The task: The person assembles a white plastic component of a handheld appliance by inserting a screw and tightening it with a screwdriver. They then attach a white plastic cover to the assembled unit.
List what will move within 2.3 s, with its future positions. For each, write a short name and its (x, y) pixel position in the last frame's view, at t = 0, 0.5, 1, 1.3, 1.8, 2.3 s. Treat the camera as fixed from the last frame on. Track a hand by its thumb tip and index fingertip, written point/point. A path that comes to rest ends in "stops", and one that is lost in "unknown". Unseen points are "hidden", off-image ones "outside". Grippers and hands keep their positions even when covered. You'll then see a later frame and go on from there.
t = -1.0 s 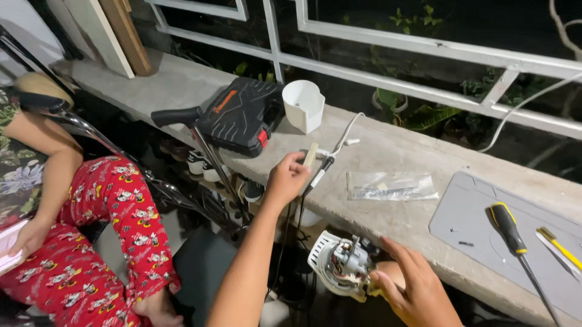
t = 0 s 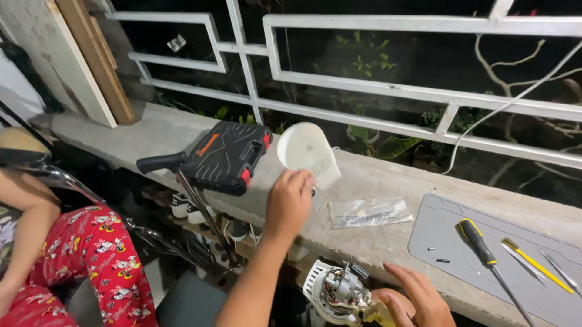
white plastic motor cover: (308, 154) (407, 267) (447, 288) (412, 296) (356, 295) (335, 299)
white fan body with motor and gray base: (340, 292) (340, 292) (340, 292) (340, 292) outside outside
left hand: (309, 180)/(311, 176) (395, 322)/(398, 321) outside/(350, 280) (289, 264)/(296, 260) (290, 271)/(320, 263) (298, 271)/(333, 267)
right hand: (384, 292)/(385, 266) (487, 304)/(446, 262) outside/(475, 260) (445, 321)/(465, 260) (379, 318)/(385, 260) (352, 319)/(341, 267)

